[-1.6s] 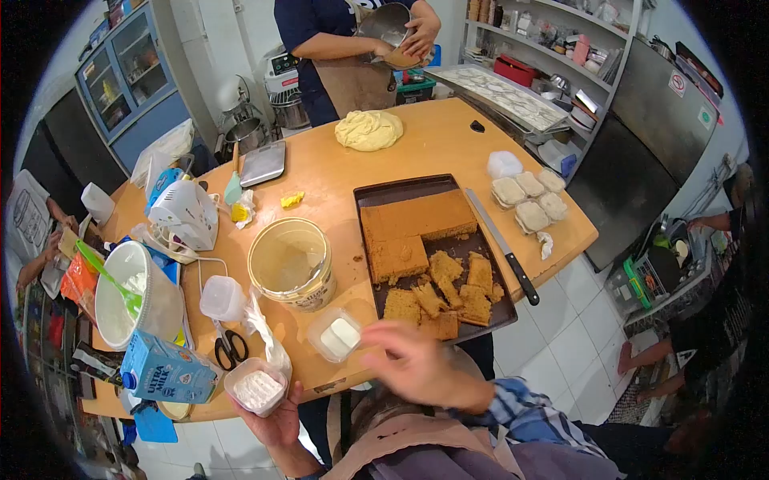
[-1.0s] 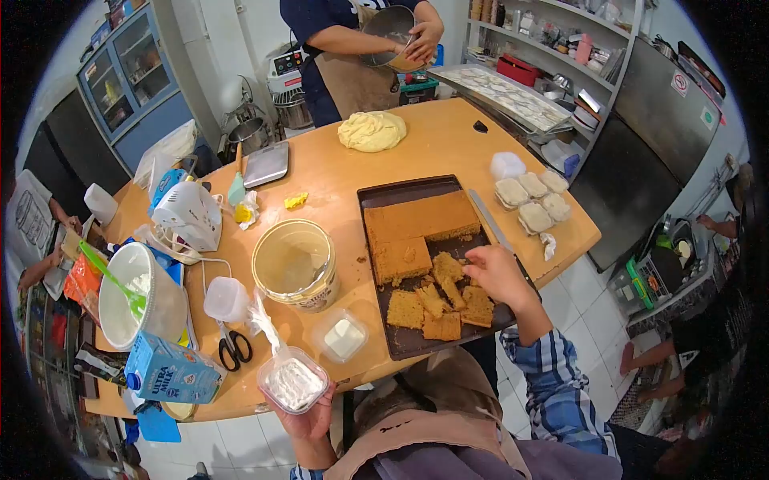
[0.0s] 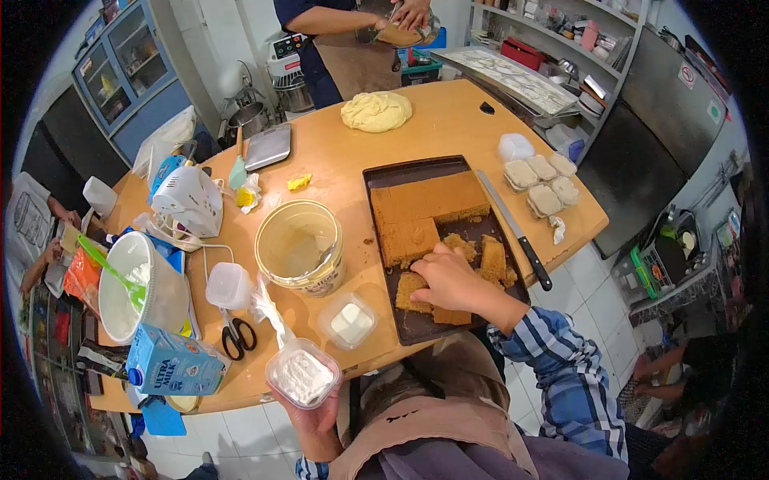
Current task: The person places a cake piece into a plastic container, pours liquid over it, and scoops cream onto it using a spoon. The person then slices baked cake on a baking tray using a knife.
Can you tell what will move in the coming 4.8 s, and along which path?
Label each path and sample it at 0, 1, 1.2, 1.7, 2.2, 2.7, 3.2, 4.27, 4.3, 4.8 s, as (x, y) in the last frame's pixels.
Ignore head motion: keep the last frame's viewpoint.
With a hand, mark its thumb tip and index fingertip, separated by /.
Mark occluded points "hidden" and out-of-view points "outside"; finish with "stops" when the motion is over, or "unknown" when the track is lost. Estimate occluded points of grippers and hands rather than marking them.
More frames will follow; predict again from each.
clear square dessert container with cream layer: (303, 374) (361, 345) (391, 333) (416, 309) (422, 313) (424, 311) (420, 310) (412, 324) (412, 324) (418, 331)
square slice of brown cake: (412, 292) (440, 268) (462, 255) (460, 280) (435, 303) (427, 309) (421, 309) (408, 325) (407, 326) (416, 332)
left hand: (263, 382)/(290, 349) (314, 338)/(363, 312) (342, 322)/(397, 301) (377, 318)/(408, 282) (398, 323)/(409, 284) (403, 322)/(407, 286) (399, 321)/(405, 286) (356, 318)/(411, 294) (356, 317)/(413, 295) (363, 316)/(419, 301)
right hand: (415, 297)/(423, 277) (441, 270)/(446, 251) (470, 249)/(470, 232) (471, 275)/(473, 245) (440, 304)/(450, 271) (431, 313)/(440, 280) (431, 314)/(433, 287) (453, 324)/(447, 304) (452, 326)/(445, 306) (445, 350)/(435, 317)

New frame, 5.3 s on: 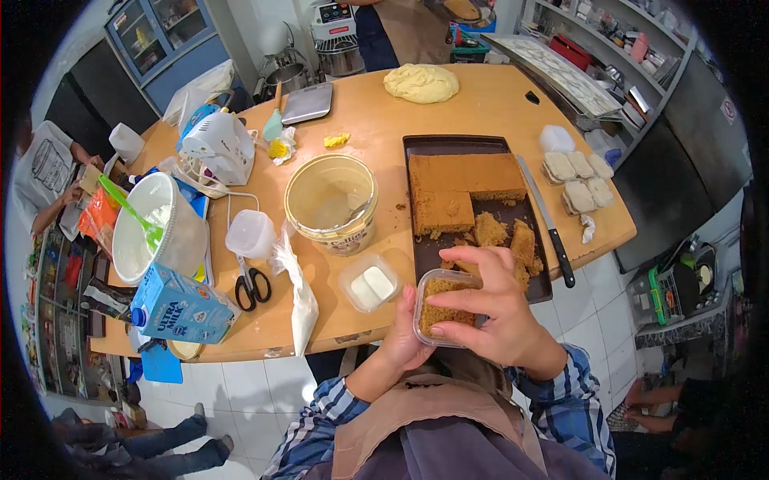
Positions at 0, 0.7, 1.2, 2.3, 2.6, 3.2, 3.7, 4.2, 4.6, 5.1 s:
clear square dessert container with cream layer: (446, 308) (445, 309) (436, 306) (307, 325) (352, 313) (403, 302) (405, 298) (410, 299) (413, 301) (419, 309)
square slice of brown cake: (445, 306) (444, 310) (434, 306) (307, 325) (352, 313) (401, 304) (402, 301) (407, 303) (409, 305) (414, 311)
small clear plastic milk cup: (370, 283) (370, 283) (370, 283) (374, 285) (411, 259) (418, 266) (420, 262) (424, 269) (425, 272) (431, 260)
left hand: (399, 281)/(452, 277) (396, 279)/(452, 277) (383, 278)/(444, 276) (258, 334)/(299, 299) (300, 315)/(349, 288) (353, 287)/(409, 274) (352, 281)/(406, 266) (362, 281)/(414, 270) (362, 283)/(417, 272) (367, 291)/(422, 280)
right hand: (444, 332)/(437, 304) (468, 299)/(457, 282) (467, 316)/(458, 300) (404, 272)/(402, 269) (452, 254)/(448, 244) (466, 265)/(466, 249) (471, 268)/(472, 251) (475, 277)/(477, 259) (478, 280)/(480, 261) (482, 269)/(486, 251)

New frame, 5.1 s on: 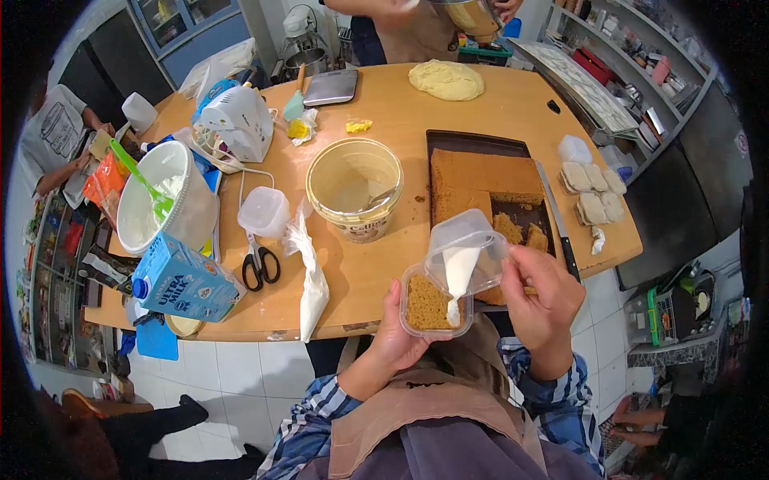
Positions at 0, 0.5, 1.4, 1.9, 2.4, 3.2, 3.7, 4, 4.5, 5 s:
clear square dessert container with cream layer: (436, 302) (445, 312) (426, 309) (435, 312) (434, 308) (425, 310) (417, 299) (416, 298) (421, 303) (422, 303)
square slice of brown cake: (431, 304) (441, 312) (425, 314) (434, 314) (431, 309) (424, 314) (414, 301) (412, 299) (419, 303) (421, 303)
small clear plastic milk cup: (465, 252) (450, 243) (436, 271) (438, 260) (447, 253) (426, 270) (448, 262) (453, 261) (463, 245) (464, 245)
left hand: (386, 280)/(441, 273) (397, 283)/(448, 278) (370, 277)/(433, 267) (381, 277)/(438, 269) (378, 278)/(439, 270) (371, 276)/(429, 267) (362, 275)/(425, 266) (360, 276)/(424, 267) (364, 277)/(428, 269) (366, 276)/(430, 269)
right hand: (507, 266)/(515, 248) (496, 255)/(500, 235) (484, 285)/(488, 269) (483, 273)/(489, 257) (493, 267)/(500, 248) (476, 284)/(481, 267) (493, 279)/(504, 260) (497, 276)/(507, 258) (504, 261)/(513, 243) (506, 260)/(516, 244)

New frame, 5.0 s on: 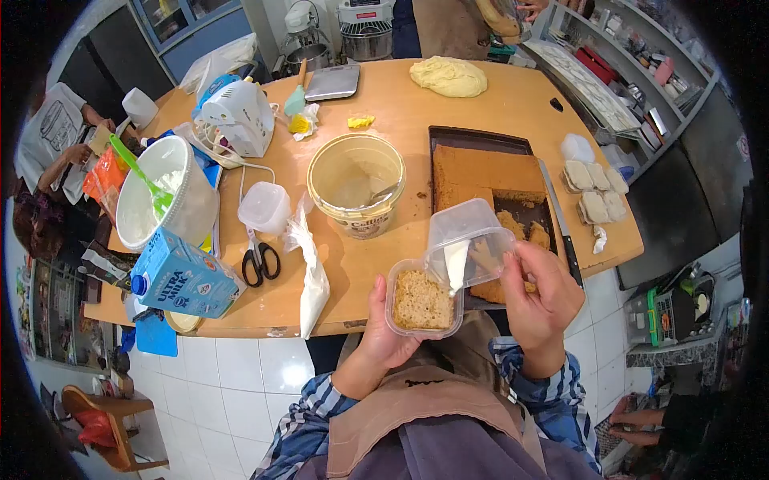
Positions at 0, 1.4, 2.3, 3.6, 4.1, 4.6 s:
clear square dessert container with cream layer: (424, 300) (437, 313) (321, 308) (304, 304) (298, 311) (296, 309)
square slice of brown cake: (423, 300) (437, 313) (321, 309) (304, 305) (297, 312) (296, 309)
small clear plastic milk cup: (469, 242) (431, 238) (399, 265) stops
metal spoon: (383, 193) (383, 193) (383, 193) (364, 180) (367, 186) (361, 189)
left hand: (368, 273)/(432, 266) (388, 282)/(439, 277) (264, 311)/(320, 280) (250, 307)/(304, 275) (246, 315)/(295, 282) (245, 312)/(295, 279)
right hand: (510, 259)/(520, 243) (482, 246)/(486, 231) (437, 234)/(447, 219) (385, 166)/(390, 166) (376, 172)/(377, 166) (383, 182)/(388, 175)

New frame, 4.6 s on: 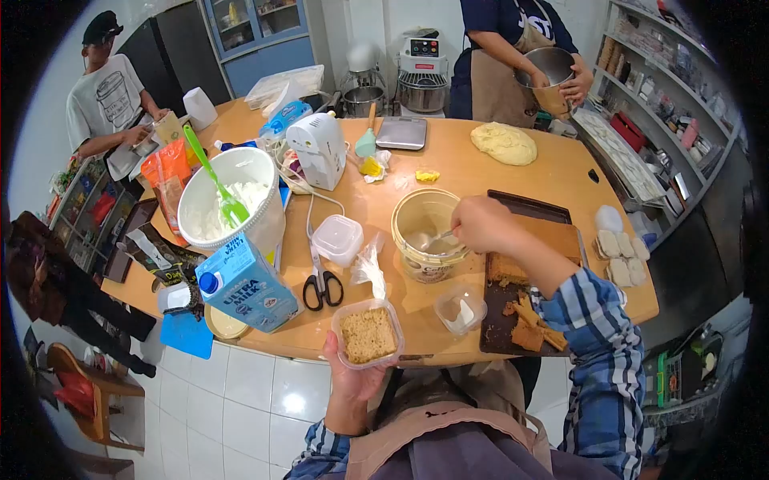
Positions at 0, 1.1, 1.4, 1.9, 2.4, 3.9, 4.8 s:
clear square dessert container with cream layer: (368, 335) (409, 270) (411, 267) (412, 266) (413, 267) (427, 290) (427, 292)
square slice of brown cake: (368, 335) (409, 271) (411, 267) (412, 266) (413, 268) (430, 289) (430, 291)
metal spoon: (437, 239) (467, 192) (465, 191) (465, 190) (461, 192) (440, 253) (447, 245)
left hand: (316, 330)/(369, 308) (363, 265)/(408, 249) (366, 262)/(410, 248) (367, 261)/(413, 249) (369, 262)/(410, 248) (378, 278)/(440, 269) (389, 278)/(446, 273)
right hand: (459, 236)/(462, 230) (512, 190)/(509, 188) (511, 190)/(508, 186) (510, 188)/(508, 186) (510, 190)/(507, 187) (488, 244)/(483, 234) (498, 241)/(495, 236)

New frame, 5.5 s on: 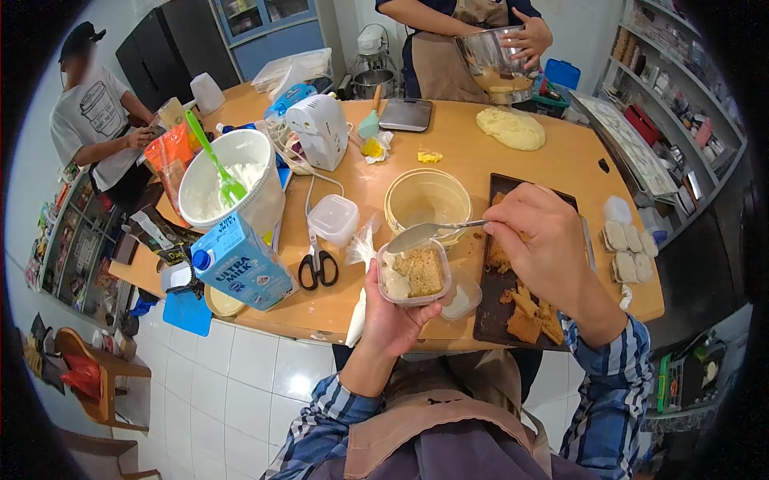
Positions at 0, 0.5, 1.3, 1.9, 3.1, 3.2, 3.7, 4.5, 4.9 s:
clear square dessert container with cream layer: (413, 272) (407, 270) (391, 267) (381, 263) (407, 256) (409, 255) (418, 253) (411, 254) (412, 255)
square slice of brown cake: (416, 272) (410, 271) (395, 267) (385, 263) (412, 256) (413, 255) (422, 253) (408, 255) (409, 255)
metal spoon: (436, 228) (430, 234) (442, 210) (432, 205) (476, 187) (471, 187) (452, 211) (458, 231) (460, 227)
left hand: (365, 260)/(422, 251) (356, 258)/(410, 245) (347, 263)/(389, 248) (335, 260)/(380, 242) (365, 250)/(413, 235) (364, 249)/(412, 234) (371, 246)/(419, 233) (365, 245)/(405, 228) (364, 246)/(410, 233)
right hand: (498, 227)/(496, 220) (481, 235)/(479, 232) (460, 208)/(460, 203) (468, 203)/(466, 200) (513, 187)/(511, 183) (512, 188)/(510, 184) (502, 208)/(499, 201) (507, 220)/(505, 211) (508, 219)/(504, 210)

